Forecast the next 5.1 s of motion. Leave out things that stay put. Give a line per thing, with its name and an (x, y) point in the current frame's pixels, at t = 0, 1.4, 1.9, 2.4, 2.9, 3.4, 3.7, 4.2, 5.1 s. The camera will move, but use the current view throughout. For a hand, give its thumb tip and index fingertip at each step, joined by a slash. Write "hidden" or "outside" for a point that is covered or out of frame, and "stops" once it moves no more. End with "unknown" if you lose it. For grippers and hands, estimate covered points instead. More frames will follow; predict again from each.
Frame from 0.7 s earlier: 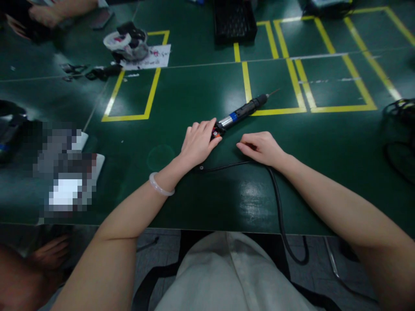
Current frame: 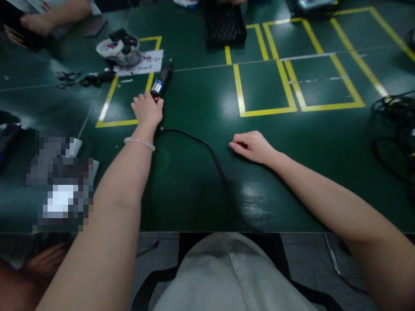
black and blue corded electric screwdriver: (159, 87) (170, 97) (222, 128) (232, 133) (231, 134) (232, 135) (232, 134) (207, 115) (146, 87)
left hand: (167, 91)/(151, 96) (169, 105)/(163, 108) (214, 146)/(211, 135) (224, 156)/(219, 138) (225, 157)/(218, 138) (227, 160)/(218, 136) (223, 153)/(219, 137) (200, 134)/(196, 119) (153, 94)/(137, 93)
right hand: (230, 145)/(240, 151) (230, 143)/(240, 150) (225, 151)/(221, 140) (222, 150)/(232, 152) (224, 156)/(222, 154) (225, 164)/(222, 159) (226, 158)/(221, 156) (232, 145)/(236, 150) (231, 144)/(236, 150)

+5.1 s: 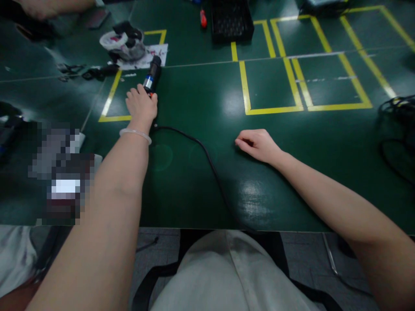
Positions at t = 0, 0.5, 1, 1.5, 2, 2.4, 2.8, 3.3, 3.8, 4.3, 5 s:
black and blue corded electric screwdriver: (150, 82) (150, 84) (187, 101) (232, 130) (232, 131) (232, 130) (232, 130) (230, 129) (189, 99) (155, 82) (162, 86)
left hand: (157, 89)/(140, 88) (150, 86)/(144, 94) (186, 113)/(180, 109) (224, 150)/(221, 133) (229, 158)/(222, 133) (230, 159)/(220, 133) (230, 160)/(221, 134) (221, 149)/(217, 131) (187, 116)/(178, 104) (159, 90)/(147, 91) (156, 90)/(151, 98)
right hand: (236, 142)/(241, 148) (236, 142)/(239, 147) (236, 140)/(243, 148) (228, 153)/(223, 144) (228, 148)/(234, 149) (228, 151)/(231, 148) (232, 156)/(228, 157) (234, 150)/(227, 147) (236, 146)/(230, 142) stops

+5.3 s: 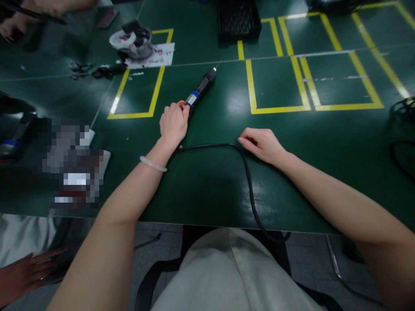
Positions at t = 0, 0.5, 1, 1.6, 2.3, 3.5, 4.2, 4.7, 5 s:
black and blue corded electric screwdriver: (193, 97) (235, 127) (237, 130) (238, 130) (238, 130) (195, 92) (173, 79) (183, 86) (210, 105)
left hand: (187, 105)/(180, 110) (225, 145)/(221, 131) (232, 159)/(224, 133) (230, 159)/(224, 133) (231, 160)/(224, 133) (193, 109)/(186, 97) (176, 87)/(164, 88) (177, 93)/(172, 99) (201, 117)/(198, 113)
right hand: (240, 140)/(242, 145) (234, 148)/(227, 139) (229, 155)/(233, 149) (228, 149)/(235, 146) (233, 156)/(230, 157) (242, 141)/(235, 139) (241, 142)/(234, 141) (240, 141)/(237, 143) (238, 140)/(245, 145)

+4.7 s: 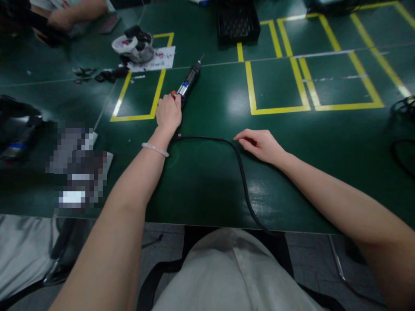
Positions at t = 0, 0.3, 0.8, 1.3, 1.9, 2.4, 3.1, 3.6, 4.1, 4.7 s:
black and blue corded electric screwdriver: (184, 88) (210, 107) (241, 129) (240, 128) (240, 129) (239, 128) (191, 93) (170, 80) (171, 80) (203, 100)
left hand: (177, 96)/(173, 101) (202, 119)/(198, 114) (231, 149)/(229, 132) (229, 154)/(229, 132) (232, 158)/(228, 132) (229, 148)/(226, 131) (190, 107)/(182, 99) (173, 87)/(160, 87) (172, 80)/(161, 90) (199, 109)/(192, 110)
right hand: (240, 142)/(237, 144) (238, 141)/(245, 145) (232, 149)/(232, 145) (234, 146)/(241, 145) (233, 156)/(236, 156) (237, 150)/(232, 149) (243, 137)/(240, 141) (241, 139)/(239, 142) (241, 138)/(239, 142) (240, 138)/(248, 146)

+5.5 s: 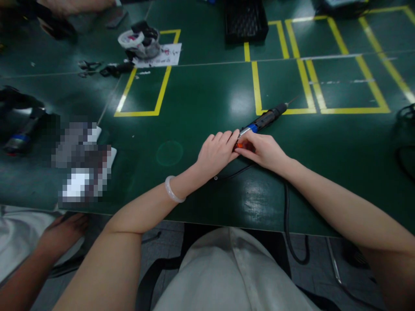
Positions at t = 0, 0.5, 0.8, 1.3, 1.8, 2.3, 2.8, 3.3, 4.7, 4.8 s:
black and blue corded electric screwdriver: (250, 130) (249, 128) (249, 129) (249, 130) (239, 122) (190, 88) (171, 76) (173, 78) (245, 133) (245, 132)
left hand: (238, 149)/(238, 133) (238, 157)/(237, 131) (239, 159)/(235, 131) (238, 153)/(234, 132) (227, 140)/(225, 123) (194, 97)/(179, 95) (173, 89)/(162, 84) (171, 83)/(164, 87) (236, 154)/(232, 133) (235, 155)/(232, 133)
right hand: (236, 151)/(241, 148) (238, 146)/(246, 145) (239, 153)/(239, 152) (239, 159)/(240, 157) (245, 146)/(243, 145) (249, 137)/(247, 139) (248, 138)/(246, 140) (247, 138)/(246, 142) (235, 151)/(244, 152) (235, 149)/(244, 151)

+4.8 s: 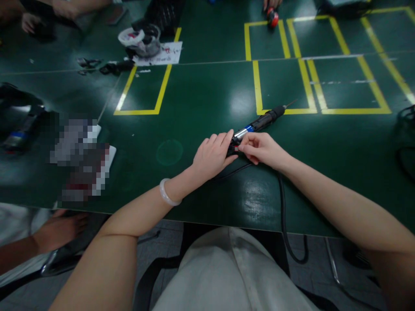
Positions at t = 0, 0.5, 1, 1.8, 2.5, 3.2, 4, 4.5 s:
black and blue corded electric screwdriver: (246, 131) (246, 132) (246, 132) (194, 87) (172, 78) (187, 85) (251, 131) (249, 130)
left hand: (235, 155)/(232, 132) (236, 156)/(231, 132) (235, 150)/(230, 132) (197, 97)/(184, 92) (181, 83)/(163, 83) (181, 93)/(177, 98) (235, 148)/(237, 132) (239, 159)/(236, 132)
right hand: (235, 148)/(244, 151) (238, 155)/(237, 155) (237, 159)/(232, 153) (245, 143)/(243, 146) (243, 145)/(241, 148) (243, 142)/(247, 150) (237, 149)/(239, 147) (239, 144)/(247, 144)

